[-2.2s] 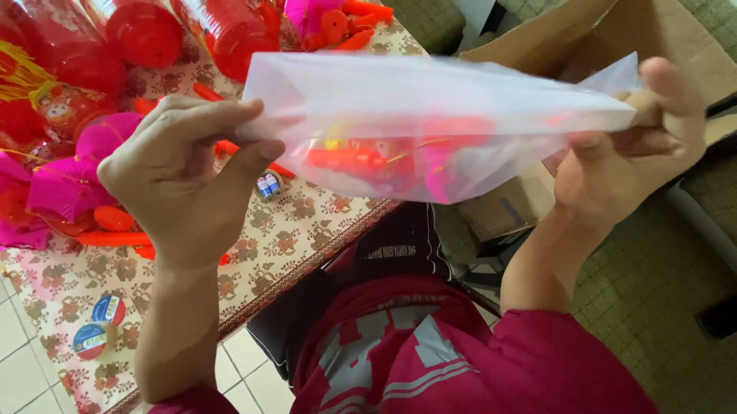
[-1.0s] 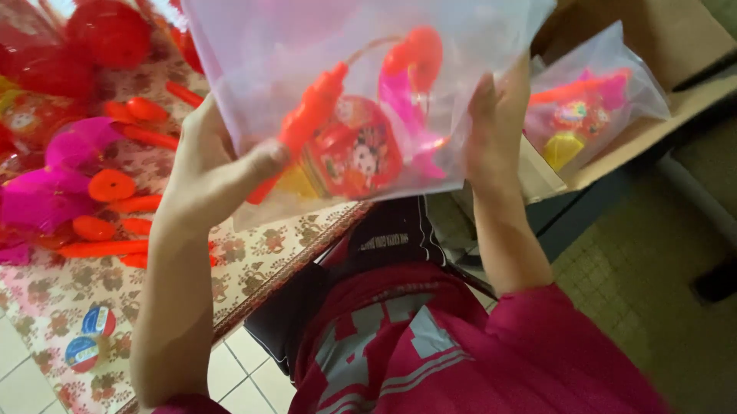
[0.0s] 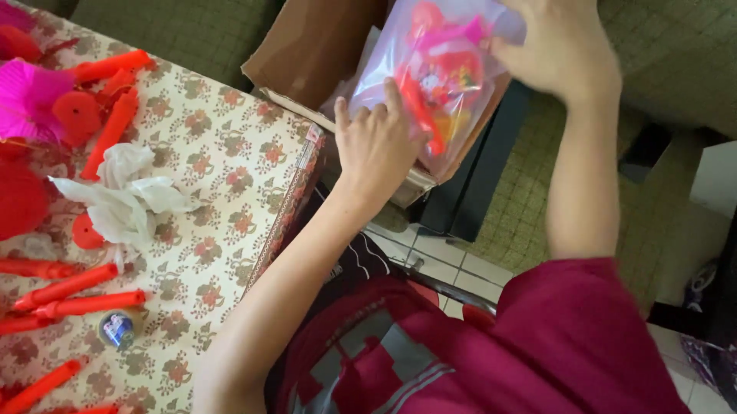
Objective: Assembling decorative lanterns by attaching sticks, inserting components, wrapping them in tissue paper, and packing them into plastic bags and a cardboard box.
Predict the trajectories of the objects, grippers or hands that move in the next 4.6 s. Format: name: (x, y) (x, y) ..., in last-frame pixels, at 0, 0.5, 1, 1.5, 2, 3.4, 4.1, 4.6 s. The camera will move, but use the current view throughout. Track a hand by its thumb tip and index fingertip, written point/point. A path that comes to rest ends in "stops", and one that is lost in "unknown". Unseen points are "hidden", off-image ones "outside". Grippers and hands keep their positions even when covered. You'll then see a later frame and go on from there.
clear plastic bag with a packed lantern: (440, 71) (438, 76) (390, 97) stops
orange-red plastic lantern handle: (67, 286) (67, 286) (67, 286) (67, 286) (67, 286) (57, 274) (63, 278) hidden
left hand: (420, 126)/(389, 78) (421, 133)/(384, 104) (159, 246)/(129, 227) (88, 311)/(38, 294) (99, 326)/(84, 323) unknown
right hand: (485, 39)/(492, 19) (445, 120)/(449, 16) (198, 233)/(165, 199) (86, 263)/(69, 241) (111, 268)/(104, 255) (90, 256)/(74, 251) (88, 251)/(88, 245) outside

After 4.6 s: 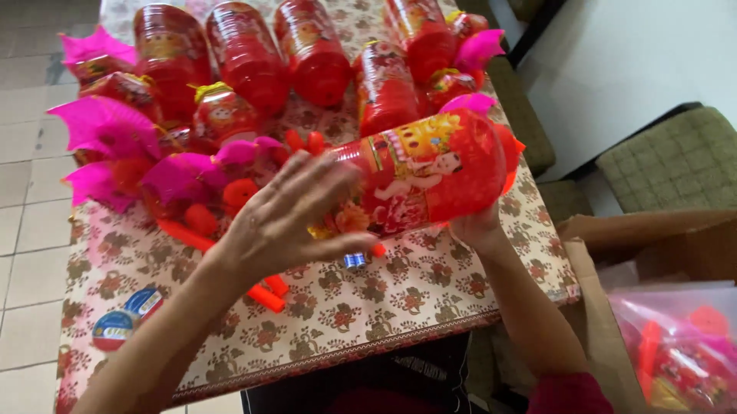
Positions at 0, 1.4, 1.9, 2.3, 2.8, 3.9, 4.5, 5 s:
large red printed lantern with yellow fringe: (417, 175) (273, 156) (300, 171) (308, 175) (317, 167) (300, 182) stops
orange-red plastic lantern handle: hidden (423, 227) (441, 211) (445, 214) (425, 229) (366, 217) (369, 193) (371, 199)
left hand: (359, 212)/(372, 215) (247, 181)/(200, 140) (264, 187)/(220, 139) (271, 196)/(235, 148) (277, 186)/(251, 149) (358, 230)/(342, 213) (342, 213)/(333, 194) (345, 217)/(336, 200)
right hand: (479, 193)/(470, 112) (415, 194)/(424, 178) (424, 178)/(424, 174) (420, 181)/(418, 178) (391, 224)/(384, 192) (374, 231)/(380, 202) (351, 276)/(334, 251) (356, 277)/(338, 258)

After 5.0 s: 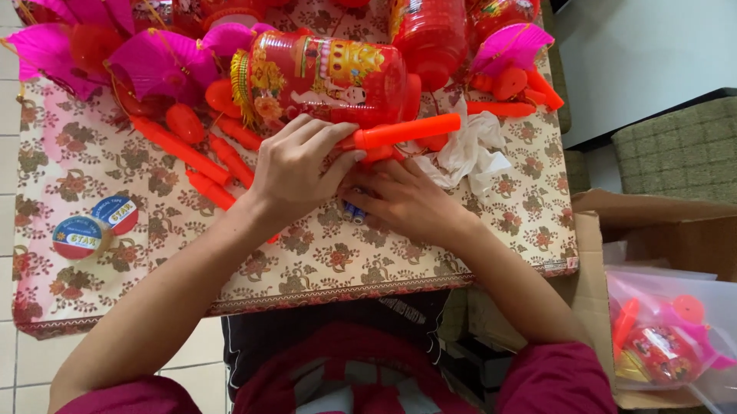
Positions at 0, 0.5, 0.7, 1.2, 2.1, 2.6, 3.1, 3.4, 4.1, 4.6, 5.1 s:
orange-red plastic lantern handle: (401, 132) (400, 129) (402, 128) (395, 138) (411, 162) (418, 173) (421, 175) (420, 197) (408, 212) (409, 211) (478, 211)
blue and white battery: (351, 208) (351, 213) (375, 212) (645, 56) (547, 189) stops
blue and white battery: (360, 210) (358, 210) (382, 208) (669, 66) (553, 197) (551, 190) stops
small roll of clear tape: hidden hidden (370, 206) (604, 56) (546, 193) stops
left hand: (362, 150)/(354, 127) (359, 149)/(352, 126) (360, 146)/(353, 125) (354, 156)/(352, 130) (376, 177)/(374, 154) (383, 181)/(382, 161) (383, 185)/(386, 162) (387, 198)/(391, 184) (400, 216)/(392, 195) (401, 217)/(397, 197) (388, 210)/(392, 205)
right hand: (361, 219)/(344, 195) (351, 214)/(336, 201) (368, 218)/(363, 196) (642, 83)/(614, 96) (527, 196)/(549, 184) (519, 193)/(559, 174) (533, 191)/(560, 176) (469, 212)/(449, 188) (423, 221)/(422, 203) (420, 220)/(421, 198) (464, 233)/(447, 203)

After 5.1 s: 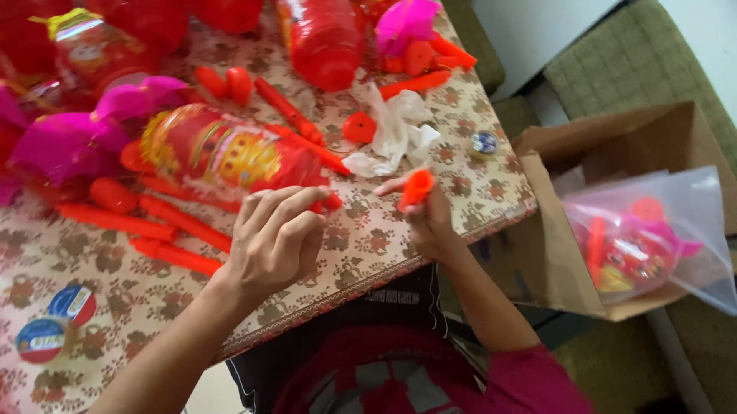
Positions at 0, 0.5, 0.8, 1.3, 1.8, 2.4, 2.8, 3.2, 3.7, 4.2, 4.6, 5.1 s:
orange-red plastic lantern handle: (415, 190) (336, 234) (354, 249) (361, 249) (354, 246) (344, 259) (336, 264) (355, 274) (357, 269) (361, 269) (359, 263) (349, 264)
blue and white battery: (480, 143) (480, 143) (484, 145) (472, 193) (425, 261) hidden hidden hidden hidden hidden hidden hidden
blue and white battery: (489, 145) (489, 145) (489, 145) (489, 145) (489, 145) (489, 145) (489, 145) (485, 153) (480, 163) (478, 192) (393, 277) (358, 262)
left hand: (326, 217)/(326, 211) (347, 249)/(342, 219) (360, 262)/(362, 226) (367, 260)/(369, 229) (364, 260)/(351, 233) (358, 279)/(347, 243) (346, 284)/(349, 241) (357, 294)/(364, 247) (364, 285)/(367, 246) (368, 288)/(370, 239) (367, 281)/(364, 242) (357, 302)/(353, 242)
right hand: (412, 213)/(392, 190) (398, 200)/(407, 186) (467, 151)/(486, 135) (488, 199)/(501, 198) (444, 268)/(453, 273) (381, 311)/(367, 262) (443, 170)/(444, 171) (458, 157)/(482, 131) (470, 159)/(477, 144) (478, 195)/(498, 187) (381, 290)/(404, 289) (332, 292)/(344, 239)

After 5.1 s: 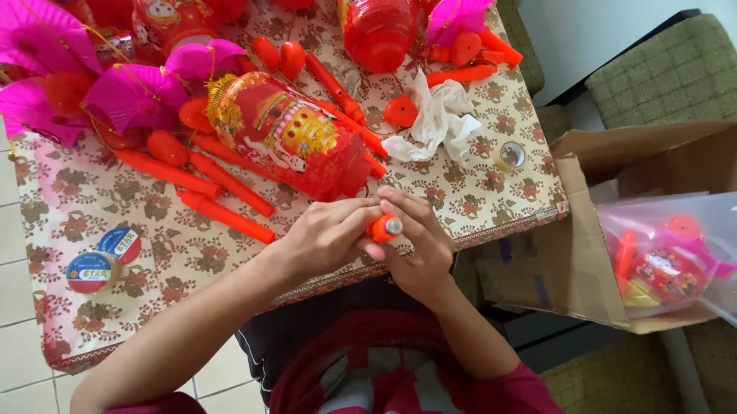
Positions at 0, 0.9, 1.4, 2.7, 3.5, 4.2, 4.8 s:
large red printed lantern with yellow fringe: (290, 133) (290, 133) (290, 133) (290, 133) (290, 133) (309, 122) (346, 170)
orange-red plastic lantern handle: (383, 229) (413, 211) (402, 216) (404, 212) (402, 223) (465, 189) (457, 173)
blue and white battery: (394, 227) (392, 204) hidden hidden hidden hidden hidden
left hand: (387, 265)/(388, 210) (385, 220)/(376, 191) (396, 228)/(392, 202) (392, 220)/(389, 199) (390, 232)/(387, 213) (330, 172)/(307, 94) (303, 141)/(336, 127)
right hand: (366, 252)/(383, 203) (420, 216)/(412, 194) (427, 219)/(415, 215) (412, 222)/(417, 205) (411, 226)/(394, 222) (467, 196)/(448, 183) (471, 173)/(437, 176)

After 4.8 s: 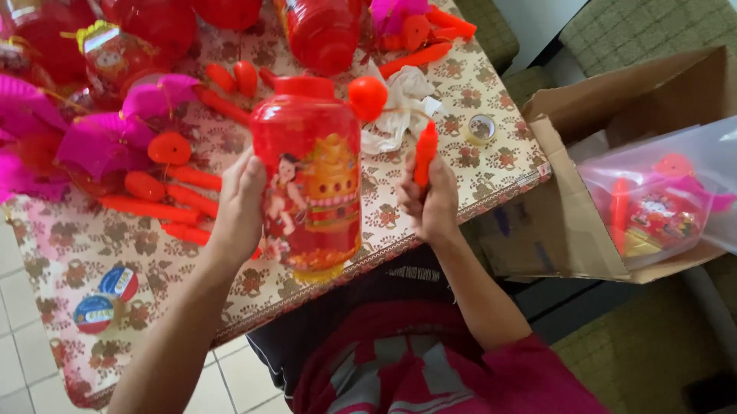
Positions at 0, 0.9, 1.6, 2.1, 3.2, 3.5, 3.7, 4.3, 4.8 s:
large red printed lantern with yellow fringe: (309, 178) (310, 175) (314, 175) (279, 125) (256, 150) stops
orange-red plastic lantern handle: (425, 159) (424, 167) (421, 163) (417, 167) (371, 217) (370, 222) (382, 225) (367, 218) (369, 213)
left hand: (258, 159)/(291, 139) (269, 162)/(293, 138) (274, 159)/(301, 150) (298, 174)/(230, 110) (366, 232)/(368, 191) (350, 215)/(359, 205) (353, 215)/(363, 204) (369, 235)/(345, 206) (366, 229)/(344, 200)
right hand: (438, 156)/(408, 165) (438, 162)/(406, 174) (432, 174)/(405, 178) (419, 165)/(405, 185) (376, 216)/(376, 216) (370, 235)/(365, 210) (376, 229)/(378, 225) (373, 239)/(369, 201) (383, 227)/(386, 199)

